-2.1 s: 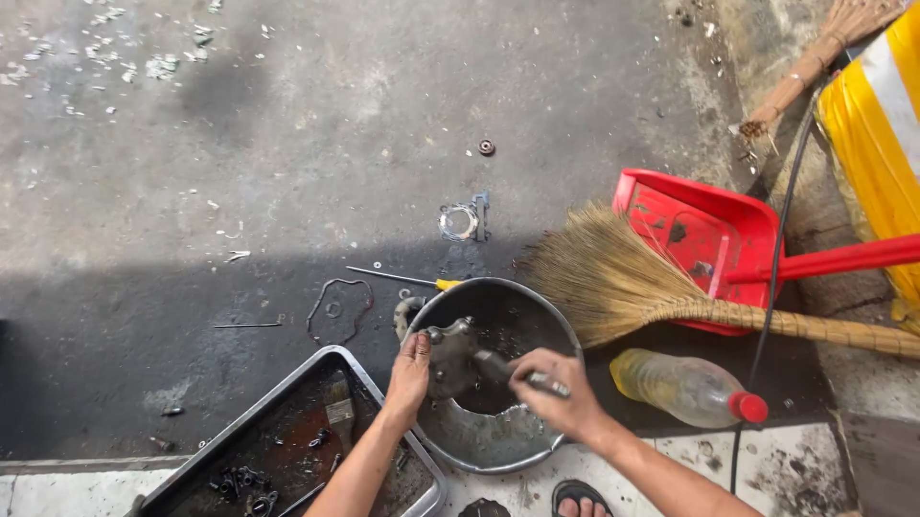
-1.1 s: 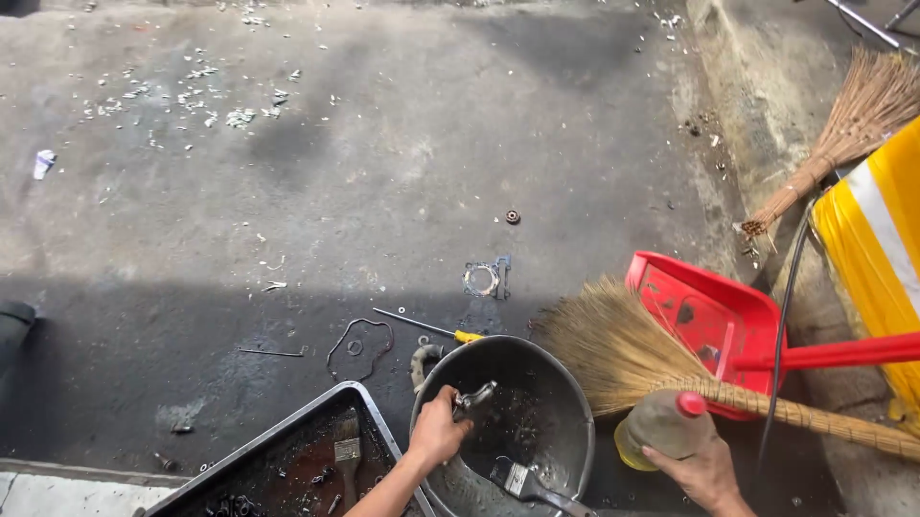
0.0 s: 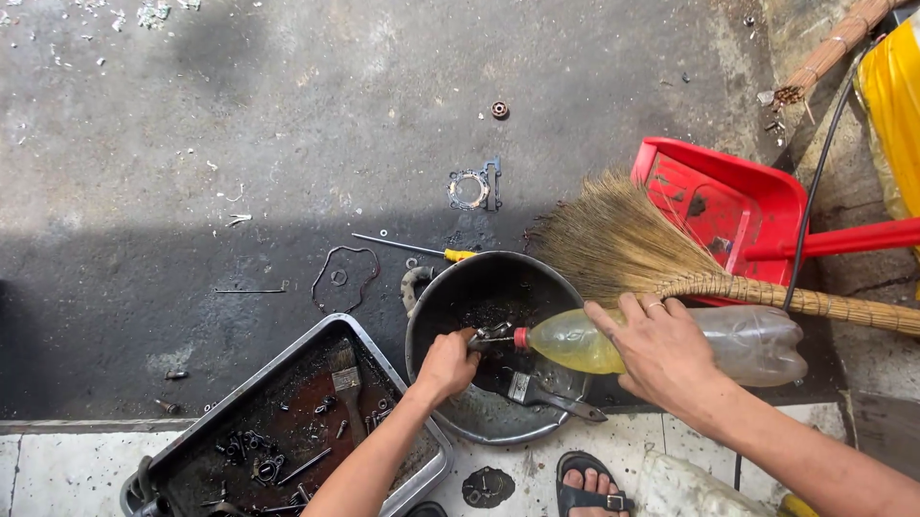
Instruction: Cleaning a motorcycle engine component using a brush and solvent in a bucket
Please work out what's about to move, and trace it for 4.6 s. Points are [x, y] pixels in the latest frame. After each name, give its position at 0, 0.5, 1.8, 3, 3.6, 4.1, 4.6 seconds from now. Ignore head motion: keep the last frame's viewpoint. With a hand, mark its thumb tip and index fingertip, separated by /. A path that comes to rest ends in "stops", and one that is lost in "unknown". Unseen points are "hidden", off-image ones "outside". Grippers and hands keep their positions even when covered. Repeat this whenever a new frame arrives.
silver metal engine cover: [490, 337] [490, 342] [485, 344] [475, 325] [483, 323] [482, 337] hidden
red-capped plastic bottle of yellow solvent: [661, 345] [668, 336] [668, 325] [664, 321] [665, 322] [668, 322] [632, 340]
left hand: [478, 357]/[476, 344] [484, 344]/[482, 330] [504, 368]/[492, 333] [460, 345]/[470, 309] [474, 343]/[476, 314] [472, 340]/[467, 315] unknown
right hand: [627, 373]/[591, 299] [630, 356]/[588, 295] [607, 336]/[575, 299] [606, 325]/[576, 291] [604, 325]/[572, 286] [606, 323]/[574, 284] [540, 327]/[536, 294]

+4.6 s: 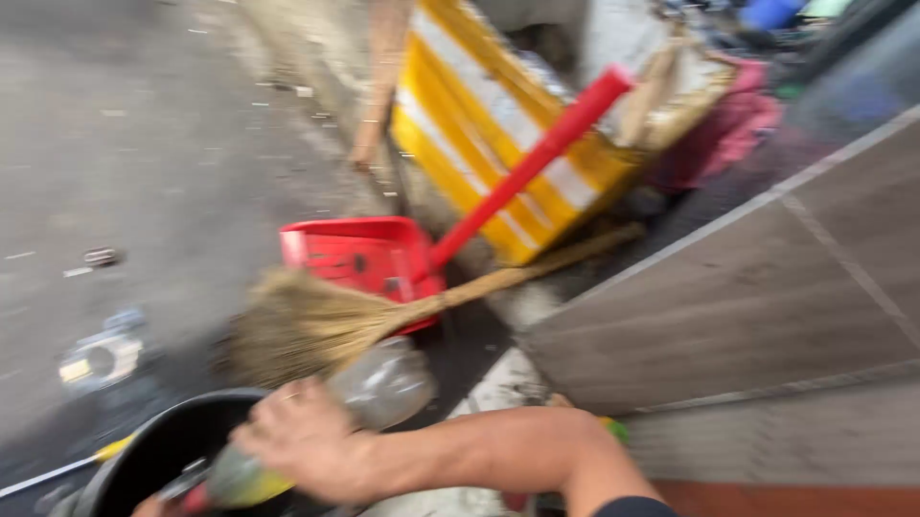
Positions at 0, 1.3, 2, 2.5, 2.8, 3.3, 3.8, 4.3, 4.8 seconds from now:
silver metal engine cover: hidden [255, 485] [263, 479] [271, 471] [270, 465] [253, 454] [258, 451] [220, 451] [224, 451]
red-capped plastic bottle of yellow solvent: [319, 427] [371, 400] [371, 399] [374, 399] [386, 399] [389, 394] [393, 398] [375, 400] [444, 392]
right hand: [273, 453]/[251, 425] [361, 419]/[306, 397] [354, 411]/[305, 396] [355, 415]/[308, 399] [363, 421]/[325, 410] [358, 415]/[326, 402] [371, 417]/[330, 399] [402, 438]/[384, 362] [468, 428]/[468, 397]

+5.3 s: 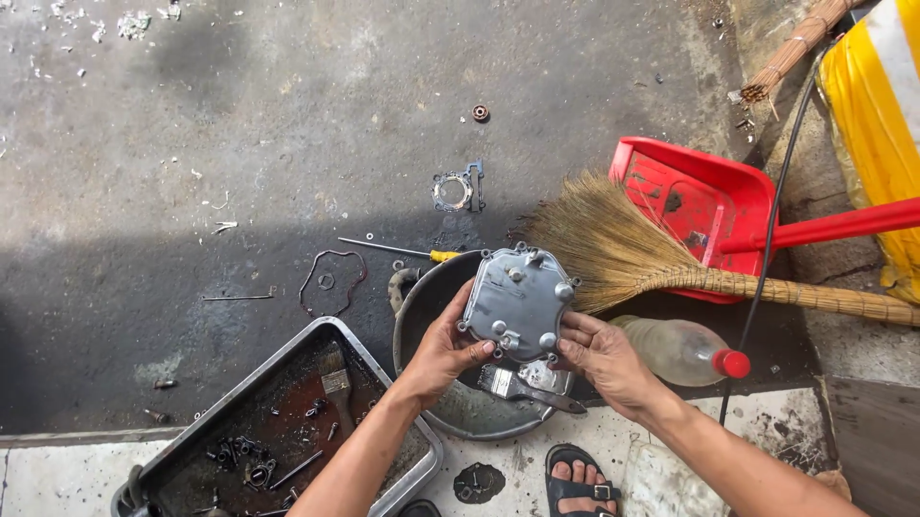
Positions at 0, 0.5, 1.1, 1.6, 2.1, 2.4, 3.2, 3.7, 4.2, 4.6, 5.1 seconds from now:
silver metal engine cover: [519, 302] [526, 300] [543, 291] [481, 311] [459, 301] [456, 303] [459, 317] [459, 326] [478, 337] [488, 328] [499, 340]
red-capped plastic bottle of yellow solvent: [676, 352] [676, 352] [676, 352] [676, 352] [622, 312] [660, 320] [680, 322] [710, 314] [704, 326] [703, 319] [706, 295]
left hand: [493, 343]/[474, 276] [493, 356]/[475, 287] [470, 351]/[465, 331] [465, 341]/[470, 324] [445, 334]/[443, 325] [445, 337]/[441, 311] [431, 333]/[428, 305] [427, 346]/[428, 315] [454, 358]/[464, 352] [461, 358]/[463, 359] [466, 359]/[459, 368]
right hand: [559, 341]/[550, 317] [567, 341]/[554, 314] [576, 333]/[568, 306] [618, 436]/[622, 437] [601, 341]/[630, 281] [638, 337]/[597, 279] [638, 340]/[601, 288] [658, 326]/[624, 267] [646, 338]/[607, 287] [635, 337]/[598, 290] [638, 311]/[601, 260]

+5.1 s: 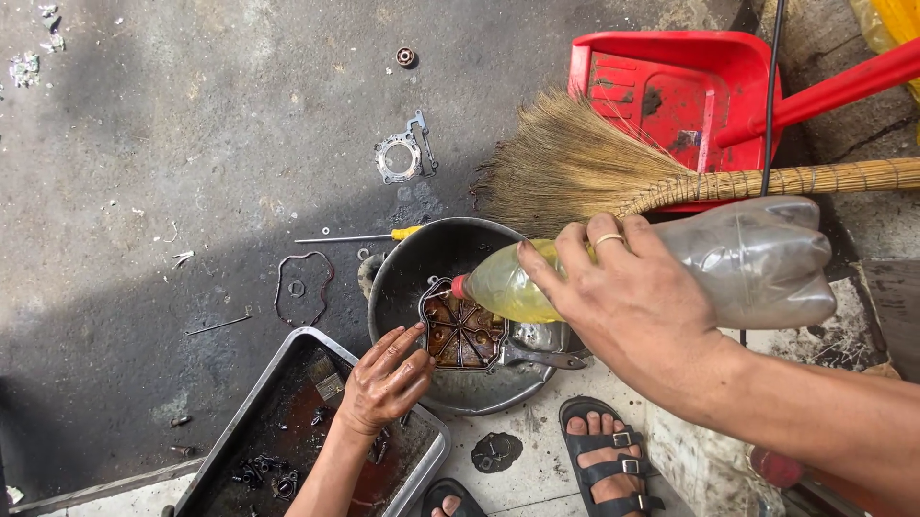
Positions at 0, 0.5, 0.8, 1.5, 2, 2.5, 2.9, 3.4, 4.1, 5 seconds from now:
silver metal engine cover: [461, 327] [461, 323] [450, 324] [421, 316] [381, 306] [395, 330] [374, 300] [393, 333] [378, 325] [349, 311]
red-capped plastic bottle of yellow solvent: [647, 274] [688, 275] [672, 278] [660, 298] [686, 289] [705, 289] [691, 294] [696, 302] [661, 314] [636, 311]
left hand: [427, 356]/[420, 368] [425, 356]/[420, 367] [424, 362]/[423, 363] [409, 372]/[427, 359] [380, 389]/[379, 379] [383, 407]/[389, 392] [377, 373]/[368, 369] [366, 396]/[369, 386] [362, 393]/[364, 381] [331, 377]/[360, 348]
right hand: [591, 286]/[534, 232] [611, 284]/[584, 235] [609, 286]/[564, 237] [578, 314]/[533, 267] [559, 304]/[531, 255] [579, 297]/[545, 249] [578, 313]/[535, 262] [601, 307]/[556, 259] [595, 314]/[536, 267] [589, 326]/[541, 263]

